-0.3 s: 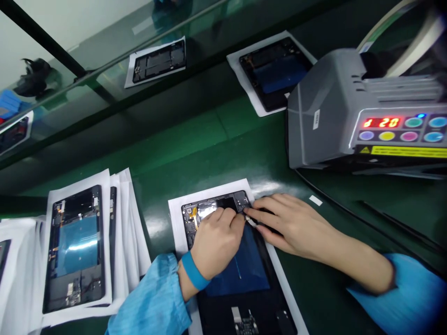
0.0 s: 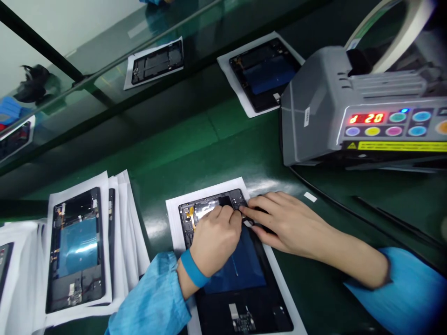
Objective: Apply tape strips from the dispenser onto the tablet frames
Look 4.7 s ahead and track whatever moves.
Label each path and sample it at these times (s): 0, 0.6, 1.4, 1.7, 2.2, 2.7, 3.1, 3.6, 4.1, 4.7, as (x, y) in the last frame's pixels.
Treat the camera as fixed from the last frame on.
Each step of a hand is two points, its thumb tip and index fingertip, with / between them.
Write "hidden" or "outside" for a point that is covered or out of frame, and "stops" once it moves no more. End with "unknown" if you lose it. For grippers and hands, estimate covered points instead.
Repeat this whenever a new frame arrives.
small white tape strip: (247, 222) (246, 226) (243, 231) (244, 231) (245, 231) (244, 228) (244, 228) (242, 233) (241, 211) (239, 209)
left hand: (236, 220)/(238, 219) (234, 219)/(234, 220) (235, 232)/(236, 218) (235, 232)/(236, 219) stops
right hand: (253, 224)/(242, 211) (251, 226)/(241, 211) (248, 231)/(240, 215) (250, 231)/(240, 216) (251, 231)/(241, 220) (251, 228)/(239, 219) (252, 228)/(240, 220) (250, 232)/(238, 220) (247, 211)/(244, 208) (244, 210)/(244, 208)

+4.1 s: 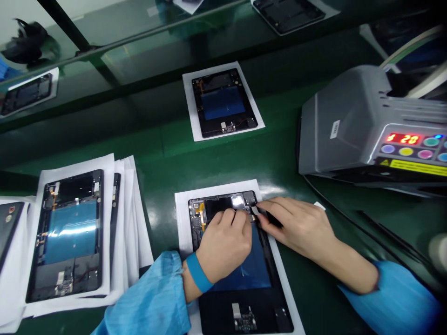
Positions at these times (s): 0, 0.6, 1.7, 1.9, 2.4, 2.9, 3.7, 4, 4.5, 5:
black tablet frame with blue film on white sheet: (223, 102) (223, 102) (223, 102) (223, 102) (223, 102) (223, 102) (223, 102) (223, 102) (223, 102) (126, 132)
small white tape strip: hidden hidden hidden hidden outside (336, 199) (200, 206) (199, 207) hidden hidden
left hand: (248, 229)/(246, 220) (247, 228)/(246, 221) (245, 226)/(246, 213) (245, 224)/(246, 210) (247, 221)/(247, 209) (204, 240)/(201, 222) (206, 238)/(203, 213) (206, 238)/(201, 215) (205, 239)/(200, 217) (204, 240)/(198, 217)
right hand: (262, 211)/(259, 208) (259, 210)/(258, 208) (290, 239)/(280, 218) (394, 233)/(434, 215) outside unknown

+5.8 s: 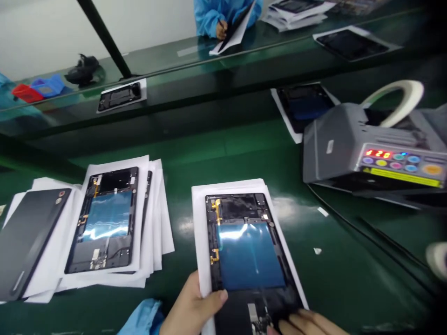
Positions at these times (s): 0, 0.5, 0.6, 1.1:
black tablet frame with blue film on white sheet: (249, 262) (244, 251) stops
left hand: (231, 287)/(236, 270) (214, 267)/(217, 254) (230, 258)/(235, 247) (241, 252)/(242, 246)

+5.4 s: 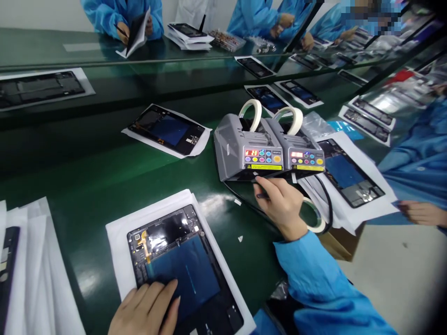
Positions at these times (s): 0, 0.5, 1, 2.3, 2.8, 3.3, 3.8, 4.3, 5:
small white tape strip: (255, 174) (257, 174) (256, 197) (199, 215) (196, 222) (197, 226) (198, 230) (201, 236) (198, 238)
right hand: (261, 189)/(258, 182) (258, 180)/(257, 177) (264, 203)/(257, 201) (208, 222)/(203, 220) (204, 223)/(198, 222) (204, 227)/(198, 225) (206, 232)/(198, 226) (205, 238)/(196, 225) (204, 236)/(198, 230)

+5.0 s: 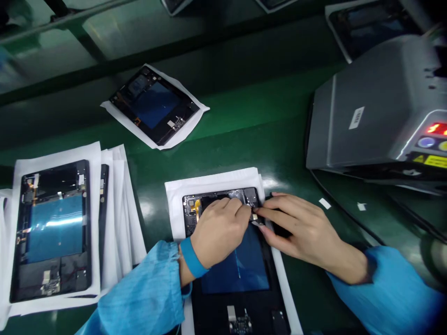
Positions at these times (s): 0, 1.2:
small white tape strip: (256, 222) (252, 210)
right hand: (262, 222)/(256, 213) (257, 213)/(253, 210)

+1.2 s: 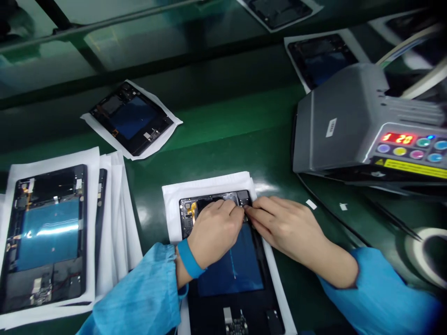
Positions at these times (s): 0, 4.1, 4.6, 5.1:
small white tape strip: hidden hidden (202, 216) (194, 209)
left hand: (241, 215)/(238, 220) (214, 320)/(226, 302) (201, 245)/(193, 215) (203, 247)/(196, 216)

